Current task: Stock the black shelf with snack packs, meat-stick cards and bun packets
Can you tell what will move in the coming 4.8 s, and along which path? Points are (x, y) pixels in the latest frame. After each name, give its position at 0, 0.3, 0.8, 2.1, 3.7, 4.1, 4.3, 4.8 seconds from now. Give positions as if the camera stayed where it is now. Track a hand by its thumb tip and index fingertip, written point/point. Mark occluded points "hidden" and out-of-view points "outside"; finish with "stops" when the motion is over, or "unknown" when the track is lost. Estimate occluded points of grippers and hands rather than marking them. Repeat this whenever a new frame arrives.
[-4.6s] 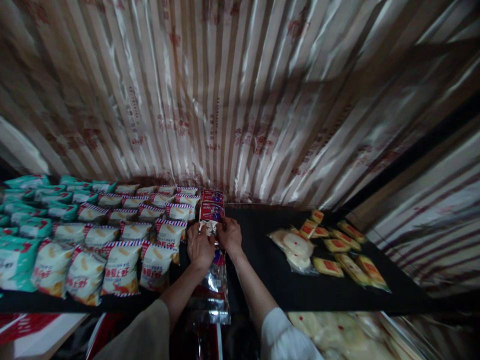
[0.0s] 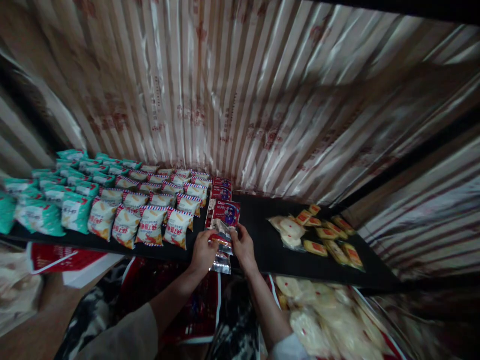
left hand: (215, 243)/(218, 232) (213, 237)/(216, 226) (212, 238)/(214, 227) (217, 240)/(220, 231) (184, 293)/(186, 291) (185, 289)/(187, 285) (180, 285)/(177, 271) (178, 307)/(178, 304)
right hand: (232, 228)/(234, 223) (229, 224)/(229, 219) (229, 224)/(234, 215) (213, 207)/(214, 199) (196, 279)/(192, 270) (196, 279)/(192, 279) (190, 285)/(184, 279) (194, 299)/(185, 304)

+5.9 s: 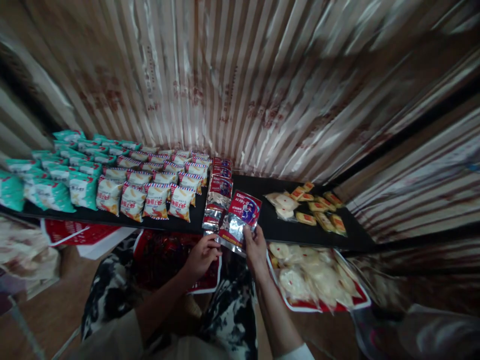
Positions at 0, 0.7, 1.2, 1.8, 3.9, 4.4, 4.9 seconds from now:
red and silver meat-stick packet: (215, 219) (221, 197) stops
red and silver meat-stick packet: hidden hidden hidden hidden hidden (188, 268) (207, 265)
left hand: (219, 248)/(217, 239) (206, 219)/(207, 210) (203, 223)/(206, 214) (204, 224)/(207, 215) (192, 268)/(189, 270) (182, 268)/(183, 258) (192, 254)/(193, 249)

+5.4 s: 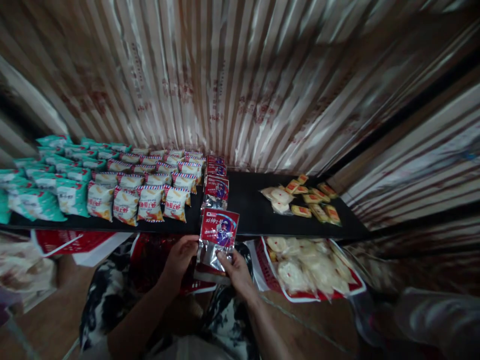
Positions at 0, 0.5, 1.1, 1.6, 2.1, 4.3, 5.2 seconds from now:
red and silver meat-stick packet: (217, 243) (227, 224) (225, 168) (218, 166) (217, 165) stops
left hand: (201, 243)/(200, 240) (223, 235)/(221, 235) (225, 181)/(230, 174) (218, 171)/(222, 170) (218, 168)/(219, 169) unknown
right hand: (220, 253)/(216, 246) (237, 233)/(237, 224) (232, 170)/(237, 167) (225, 165)/(224, 166) (222, 164)/(222, 165) unknown

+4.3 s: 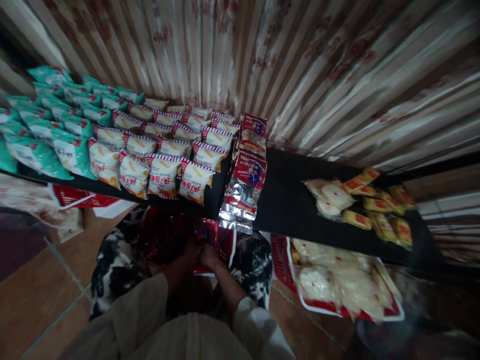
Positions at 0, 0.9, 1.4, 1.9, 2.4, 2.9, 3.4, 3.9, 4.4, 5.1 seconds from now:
red and silver meat-stick packet: hidden hidden (210, 260) (225, 248) (251, 230) (265, 171) (255, 151) (253, 147) (250, 142) (248, 145)

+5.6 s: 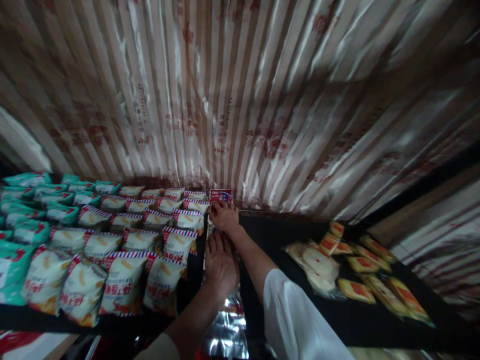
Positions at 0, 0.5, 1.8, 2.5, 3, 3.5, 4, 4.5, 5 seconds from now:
red and silver meat-stick packet: (219, 215) (215, 226) (224, 224) (219, 226) stops
left hand: (231, 254)/(226, 237) (232, 259)/(226, 237) (234, 254)/(227, 235) outside outside/(141, 355) outside/(148, 358) outside outside outside
right hand: (211, 213)/(213, 206) (206, 208)/(207, 201) (257, 258)/(249, 249) outside outside unknown

